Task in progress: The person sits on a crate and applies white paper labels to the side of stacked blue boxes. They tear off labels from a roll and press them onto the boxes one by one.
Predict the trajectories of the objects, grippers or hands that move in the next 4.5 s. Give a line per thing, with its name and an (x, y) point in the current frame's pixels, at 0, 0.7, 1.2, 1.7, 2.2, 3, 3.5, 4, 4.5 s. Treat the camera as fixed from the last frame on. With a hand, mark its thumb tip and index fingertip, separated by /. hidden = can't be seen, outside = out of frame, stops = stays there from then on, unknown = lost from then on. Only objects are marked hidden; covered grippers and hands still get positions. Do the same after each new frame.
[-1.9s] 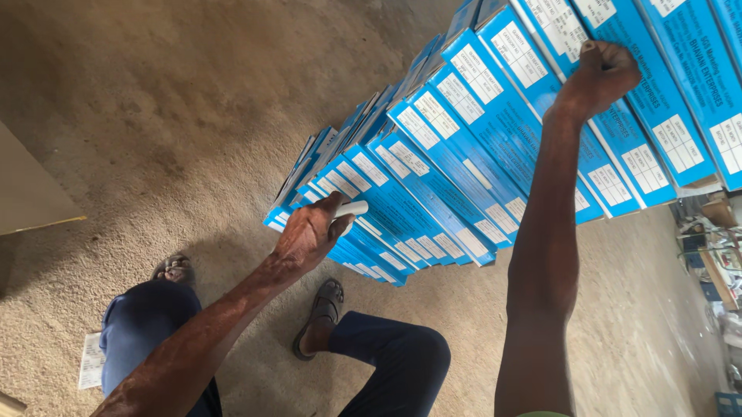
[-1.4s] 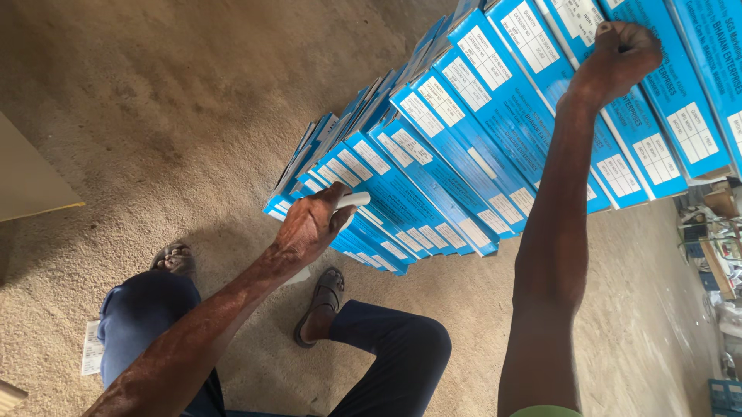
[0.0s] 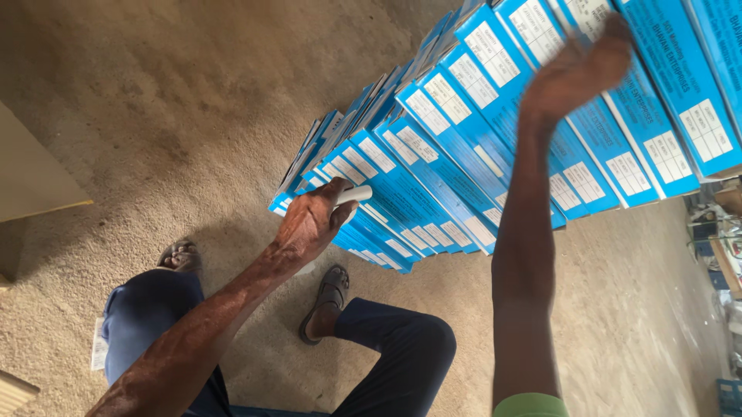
white label roll with trailing backing strip: (355, 195) (357, 197) (355, 196) (351, 173) (365, 200) (352, 184) (353, 188) (343, 184) (343, 187)
white printed label: hidden hidden hidden hidden hidden (348, 216) (348, 219) (342, 213) (492, 150)
left hand: (355, 203)/(350, 191) (357, 204)/(353, 188) (357, 204)/(351, 189) (350, 179)/(345, 175) (370, 211)/(367, 187) (348, 185)/(349, 180) (350, 188)/(351, 179) (341, 182)/(339, 174) (344, 196)/(339, 176)
right hand: (578, 30)/(624, 17) (536, 44)/(604, 21) (532, 59)/(607, 9) (410, 186)/(403, 172) (372, 205)/(376, 188) (365, 215)/(371, 197) (369, 216)/(369, 213) (364, 220)/(363, 225) (523, 165)/(517, 170)

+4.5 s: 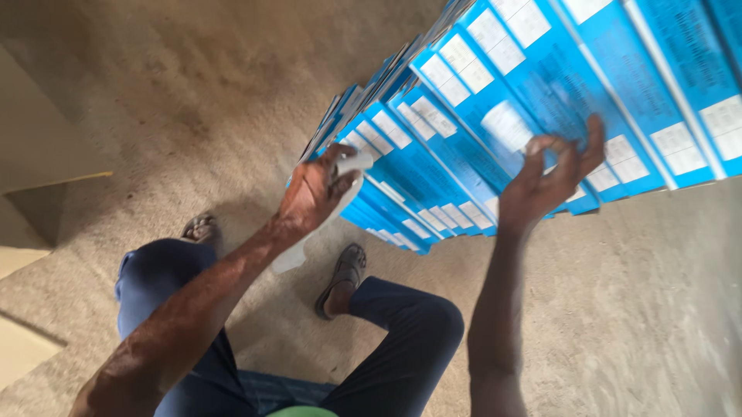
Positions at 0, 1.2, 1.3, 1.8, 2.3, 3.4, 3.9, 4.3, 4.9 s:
white label roll with trailing backing strip: (354, 164) (356, 178) (358, 177) (358, 181) (358, 178) (355, 175) (356, 176) (355, 178) (364, 180)
white printed label: (508, 127) (583, 16) (583, 13) (586, 21) (593, 17) (593, 20) hidden hidden hidden
left hand: (354, 174)/(350, 154) (359, 185)/(356, 165) (359, 186)/(357, 166) (360, 187)/(358, 169) (361, 185)/(358, 169) (357, 182)/(353, 164) (358, 182)/(355, 164) (360, 178)/(353, 154) (367, 178)/(362, 178)
right hand: (540, 144)/(534, 149) (608, 34)/(606, 42) (612, 29)/(610, 37) (615, 35)/(619, 38) (621, 27)/(616, 41) (621, 29)/(651, 30) (477, 43)/outside (549, 81)/(624, 67) (374, 186)/(381, 168)

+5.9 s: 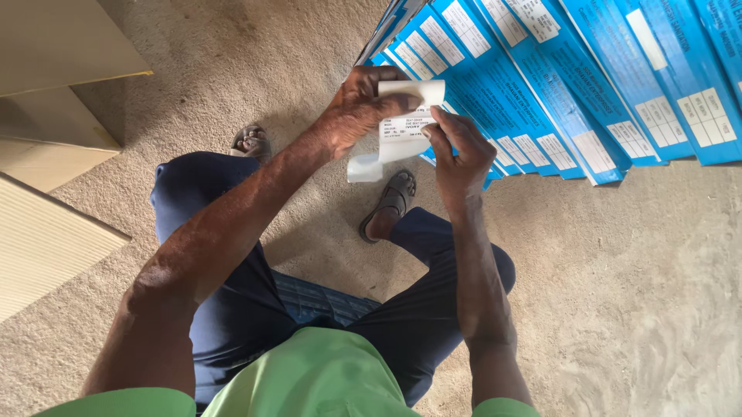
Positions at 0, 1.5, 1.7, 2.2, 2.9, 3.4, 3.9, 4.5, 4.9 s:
white label roll with trailing backing strip: (413, 95) (380, 49) (391, 65) (399, 71) (401, 76) stops
white printed label: (406, 127) (490, 93) outside outside outside outside outside outside hidden
left hand: (413, 108)/(414, 100) (387, 58)/(382, 56) (393, 76)/(391, 64) (403, 80)/(396, 71) (406, 86)/(398, 76) (405, 87)/(399, 77) (404, 89)/(401, 79) stops
right hand: (427, 126)/(434, 108) (548, 99)/(584, 78) outside outside outside outside outside outside outside

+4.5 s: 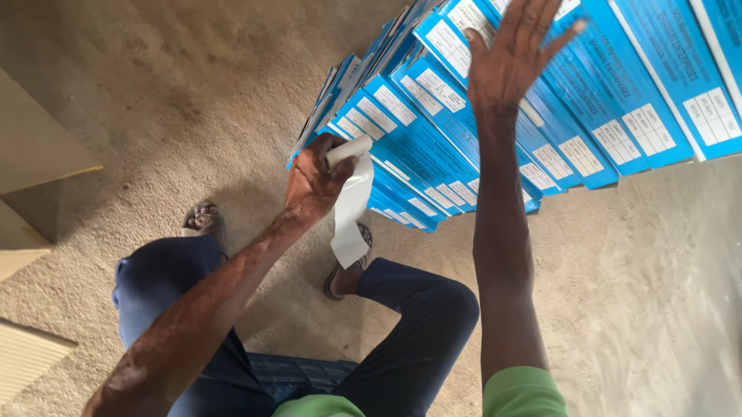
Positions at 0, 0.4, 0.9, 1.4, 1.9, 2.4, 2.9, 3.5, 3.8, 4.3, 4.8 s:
white label roll with trailing backing strip: (350, 151) (352, 147) (356, 135) (368, 163) (366, 163) (350, 141) (357, 146) (355, 149) (356, 151) (356, 155) (338, 138)
white printed label: hidden hidden hidden hidden hidden (354, 166) (360, 167) (355, 174) (355, 175) (355, 178) (390, 186)
left hand: (355, 156)/(347, 149) (355, 156)/(350, 150) (362, 147)/(358, 139) (372, 176)/(365, 167) (377, 177)/(374, 158) (346, 141)/(347, 146) (360, 152)/(355, 150) (355, 153)/(357, 153) (356, 155)/(356, 155) (356, 155)/(357, 158) (341, 135)/(339, 143)
right hand: (465, 29)/outside (466, 23)/outside (403, 145)/(405, 127) (379, 176)/(382, 156) (379, 166)/(379, 147) (372, 177)/(390, 140) (400, 162)/(392, 150) (375, 170)/(379, 156) (377, 171)/(378, 160) (372, 177)/(375, 177) (412, 176)/(439, 158)

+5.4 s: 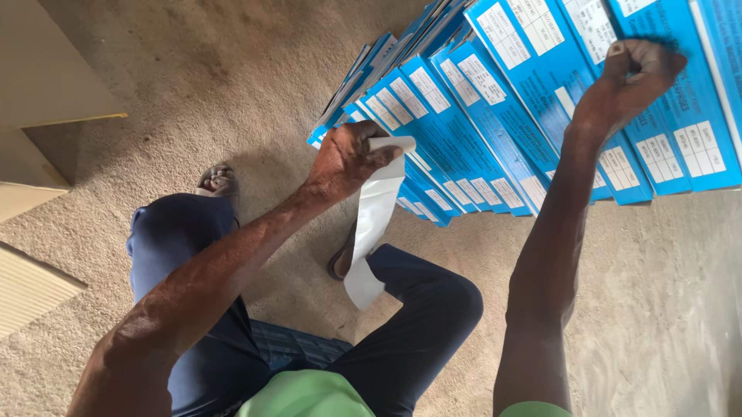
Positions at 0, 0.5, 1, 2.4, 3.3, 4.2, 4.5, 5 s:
white label roll with trailing backing strip: (391, 146) (391, 149) (394, 151) (393, 158) (392, 161) (395, 156) (398, 132) (409, 159)
white printed label: (595, 28) (590, 24) (595, 24) (596, 36) (615, 47) hidden hidden hidden
left hand: (404, 153)/(392, 148) (404, 157)/(390, 153) (406, 161)/(393, 151) (405, 166)/(391, 160) (401, 167)/(391, 160) (405, 163)/(391, 158) (399, 141)/(390, 135) (412, 163)/(407, 140)
right hand: (617, 52)/(615, 56) (615, 40)/(610, 51) (616, 38)/(613, 51) (602, 31)/(624, 52) (623, 51)/(631, 65) (543, 56)/(595, 30) (528, 112)/(536, 98) (414, 166)/(419, 148)

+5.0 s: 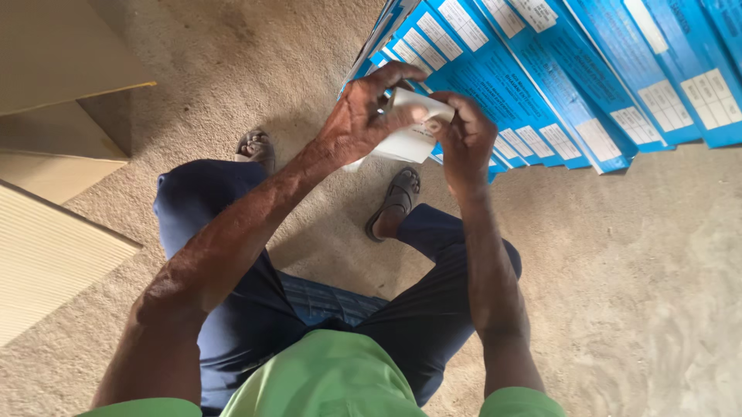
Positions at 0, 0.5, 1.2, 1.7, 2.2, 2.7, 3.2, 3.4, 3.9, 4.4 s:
white label roll with trailing backing strip: (421, 111) (410, 85) (406, 88) (410, 100) (410, 98) (405, 93) (398, 81) (379, 66) (451, 62) (357, 22)
white printed label: hidden (408, 116) (405, 118) (401, 132) (399, 129) (396, 119) (389, 124) (398, 145) (597, 24) outside
left hand: (420, 115)/(417, 89) (405, 87)/(405, 89) (393, 80)/(397, 84) (408, 81)/(414, 91) (406, 81)/(416, 90) (396, 71)/(406, 82) (388, 62)/(399, 72) (378, 60)/(371, 51) (457, 55)/(456, 25) (496, 5)/outside
right hand: (428, 120)/(434, 99) (425, 123)/(457, 85) (427, 122)/(440, 94) (426, 130)/(428, 126) (422, 132)/(427, 127) (418, 126)/(419, 119) (414, 129)/(415, 123) (442, 138)/(447, 134) (627, 48)/(625, 49) outside/(631, 10)

